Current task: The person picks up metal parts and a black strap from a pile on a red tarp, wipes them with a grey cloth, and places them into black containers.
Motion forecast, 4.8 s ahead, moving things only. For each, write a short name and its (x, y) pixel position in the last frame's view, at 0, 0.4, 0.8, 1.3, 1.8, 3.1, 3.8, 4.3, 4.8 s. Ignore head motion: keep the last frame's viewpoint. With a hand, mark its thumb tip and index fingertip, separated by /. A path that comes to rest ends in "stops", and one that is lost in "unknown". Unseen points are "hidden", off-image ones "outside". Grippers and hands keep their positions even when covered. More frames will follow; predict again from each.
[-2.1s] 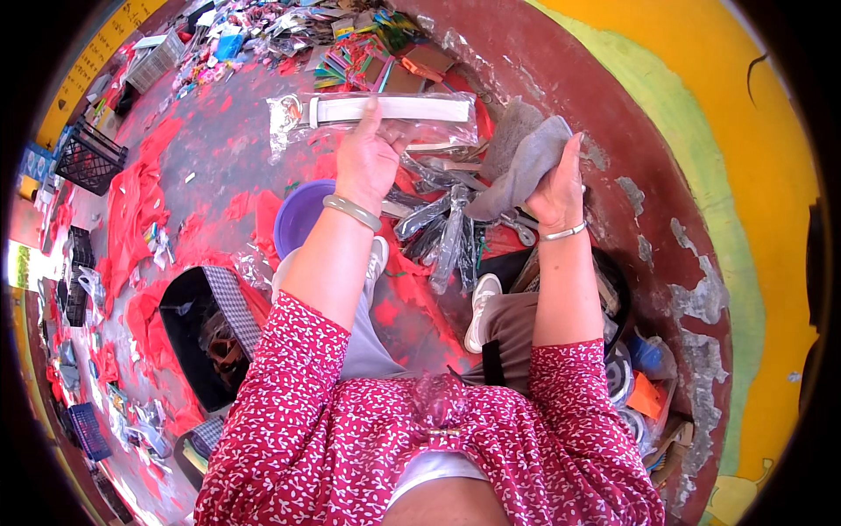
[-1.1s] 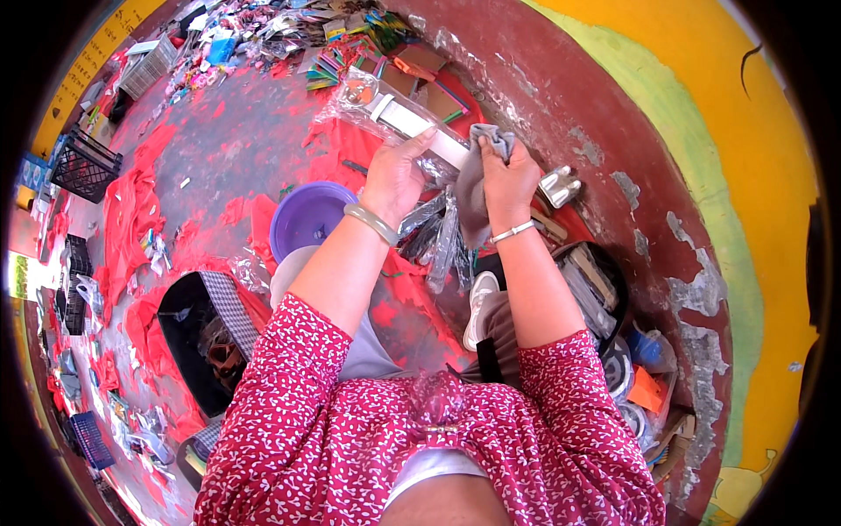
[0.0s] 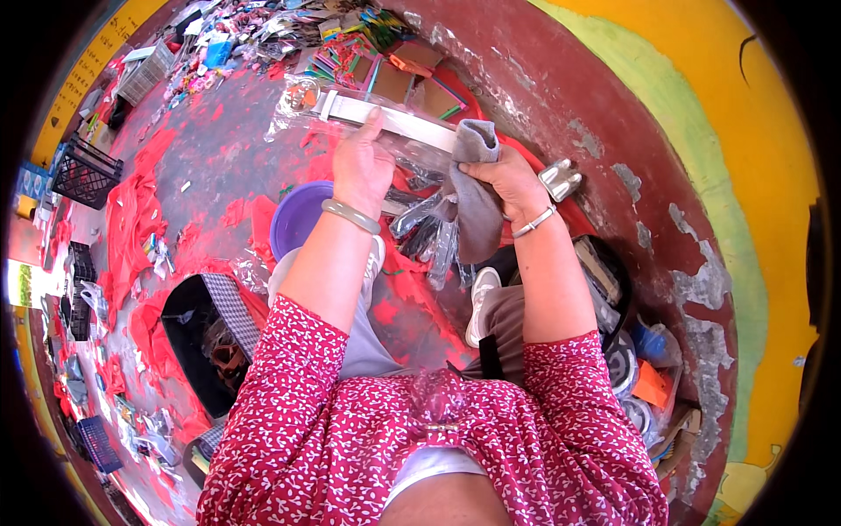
white belt in clear plastic wrap: (394, 121) (383, 117) (354, 118) (463, 180) (522, 180) (552, 342) (562, 342) hidden hidden
grey cloth: (476, 184) (468, 109) (410, 126) (476, 164) hidden (441, 227) (472, 227) (407, 185) (287, 209)
left hand: (375, 111)/(381, 103) (395, 121)/(406, 112) (357, 118)/(379, 115) (425, 134)/(447, 133) (481, 212)/(485, 191) (451, 205)/(446, 207) (460, 205)/(465, 158) (381, 147)/(396, 129) (281, 178)/(282, 167)
right hand: (461, 166)/(459, 150) (460, 134)/(456, 119) (425, 181)/(413, 152) (479, 132)/(464, 133) (490, 190)/(513, 180) (540, 346)/(550, 323) (562, 271)/(572, 247) (479, 209)/(473, 200) (475, 216)/(467, 214)

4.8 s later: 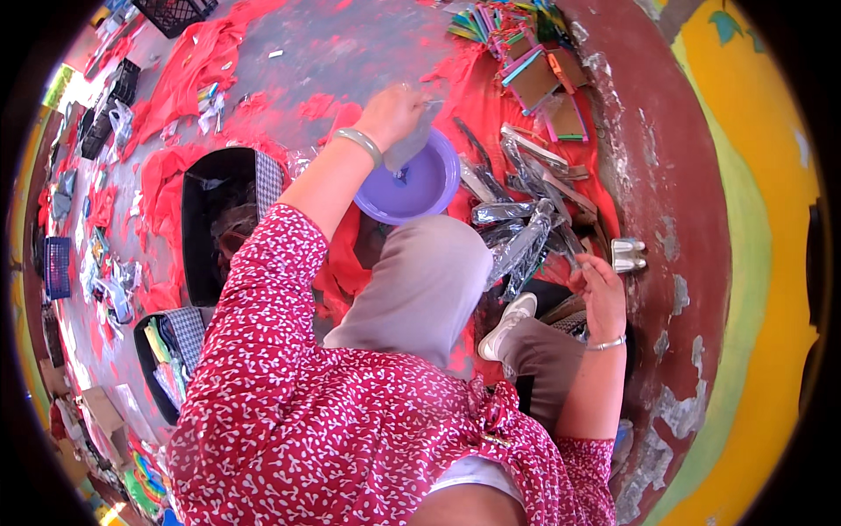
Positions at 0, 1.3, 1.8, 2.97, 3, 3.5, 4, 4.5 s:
grey cloth: (410, 141) (405, 183) (407, 169) (398, 169) (397, 166) (401, 152) stops
left hand: (424, 107)/(430, 97) (398, 170)/(397, 169) (401, 165)/(398, 155) (372, 156)/(397, 153) (369, 156)/(395, 151) (380, 140)/(388, 139) (395, 152)/(395, 148) (398, 135)/(398, 139)
right hand: (587, 265)/(579, 258) (571, 291)/(567, 283) (564, 287)/(561, 278) (570, 279)/(567, 270) (571, 278)/(569, 268) (575, 264)/(573, 259) (566, 259)/(565, 252) (561, 254)/(561, 246)

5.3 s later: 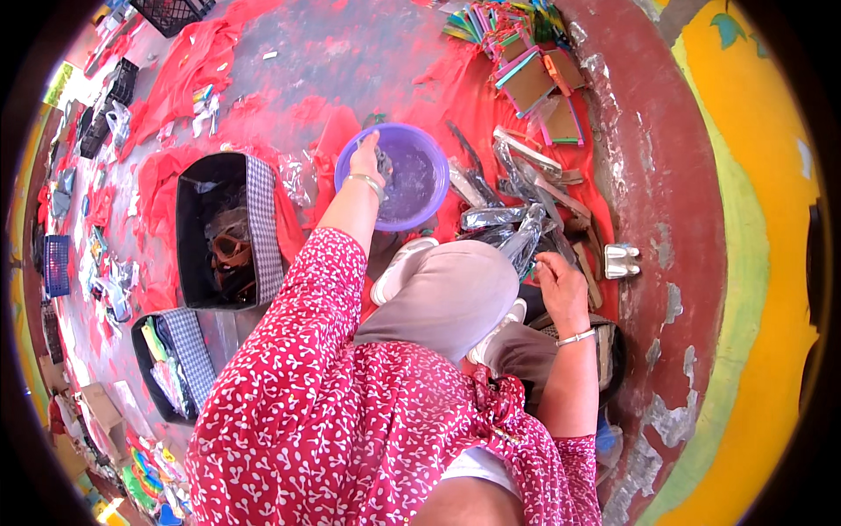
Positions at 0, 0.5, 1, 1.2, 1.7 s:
left hand: (375, 131)/(381, 143) (363, 145)/(371, 140) (380, 153)/(385, 149) (373, 148)/(374, 144) (369, 130)/(371, 145)

